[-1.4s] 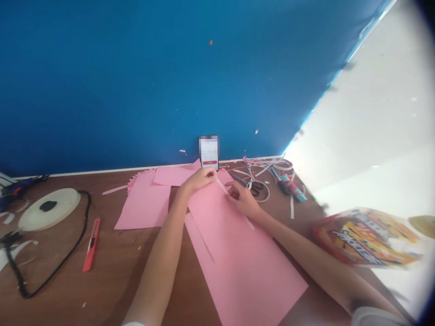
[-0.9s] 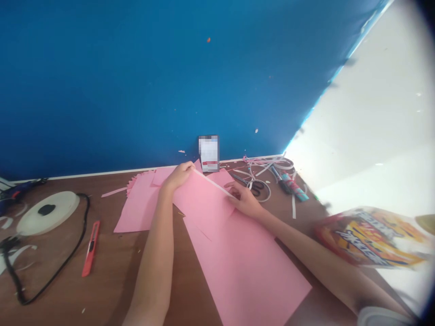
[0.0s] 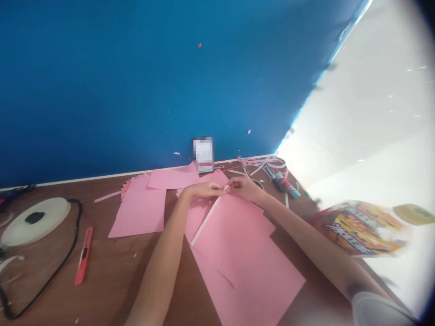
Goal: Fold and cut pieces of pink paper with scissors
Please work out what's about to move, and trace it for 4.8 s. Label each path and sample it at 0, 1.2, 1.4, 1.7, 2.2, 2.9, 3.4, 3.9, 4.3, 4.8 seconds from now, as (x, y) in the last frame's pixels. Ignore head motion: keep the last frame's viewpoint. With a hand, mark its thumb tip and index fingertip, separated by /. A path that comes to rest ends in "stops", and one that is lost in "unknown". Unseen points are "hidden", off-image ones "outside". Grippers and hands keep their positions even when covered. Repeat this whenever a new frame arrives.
pink paper sheet with taped edge: (232, 234) (249, 185) (249, 186) (250, 184) (249, 182) (249, 191) (250, 189) (244, 175) stops
left hand: (228, 195)/(222, 200) (228, 181)/(223, 174) (228, 182)/(222, 173) (230, 182)/(224, 178) (227, 180)/(222, 186) (222, 183)/(216, 190) (225, 186)/(219, 193) (223, 185)/(221, 193) (226, 185)/(222, 193) (226, 184)/(223, 192)
right hand: (227, 191)/(227, 189) (233, 192)/(226, 187) (232, 193)/(227, 188) (233, 193)/(228, 190) (233, 195)/(230, 194) (228, 201)/(231, 199) (229, 201)/(229, 196) (230, 195)/(222, 187) (227, 193)/(224, 186) (229, 189)/(225, 185)

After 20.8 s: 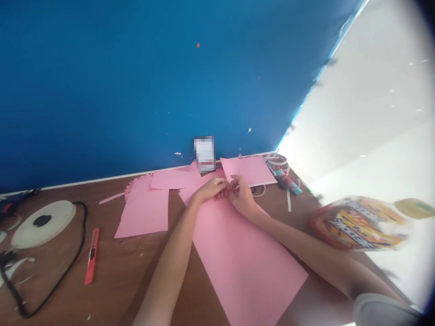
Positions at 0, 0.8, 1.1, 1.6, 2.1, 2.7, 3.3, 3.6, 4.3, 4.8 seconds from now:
right hand: (234, 193)/(231, 179) (234, 193)/(231, 178) (233, 191)/(232, 178) (233, 189)/(231, 177) (234, 191)/(229, 180) (239, 200)/(232, 192) (240, 194)/(231, 186) (239, 192)/(231, 188) (237, 191)/(233, 193) (240, 186)/(237, 189)

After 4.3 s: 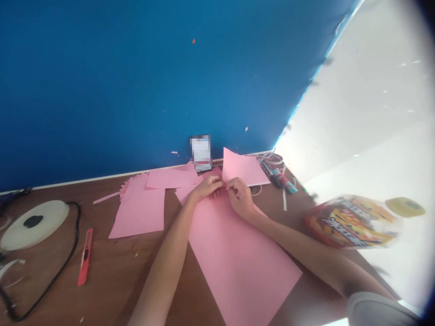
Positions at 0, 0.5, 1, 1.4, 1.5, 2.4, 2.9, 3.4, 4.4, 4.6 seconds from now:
pink paper sheet with taped edge: (244, 169) (245, 175) (237, 171) (241, 170) (237, 171) (210, 190) (200, 186) (207, 188) (204, 189) (205, 197)
white tape backing strip: hidden (240, 185) (257, 174) (277, 160) (290, 149) (229, 203) (209, 218) (223, 228) (254, 251) (256, 207)
left hand: (223, 185)/(222, 188) (220, 182)/(220, 184) (217, 179)/(218, 181) (215, 179)/(219, 180) (215, 180)/(219, 180) (181, 172)/(184, 176) (173, 165)/(173, 177) (187, 167)/(192, 172) (185, 161)/(184, 169) (198, 170)/(197, 175)
right hand: (233, 190)/(229, 192) (236, 185)/(233, 188) (262, 166)/(265, 161) (295, 154)/(304, 146) (310, 152)/(323, 142) (241, 183)/(225, 175) (227, 219)/(229, 225) (215, 221)/(214, 214) (239, 224)/(239, 229) (254, 186)/(252, 187)

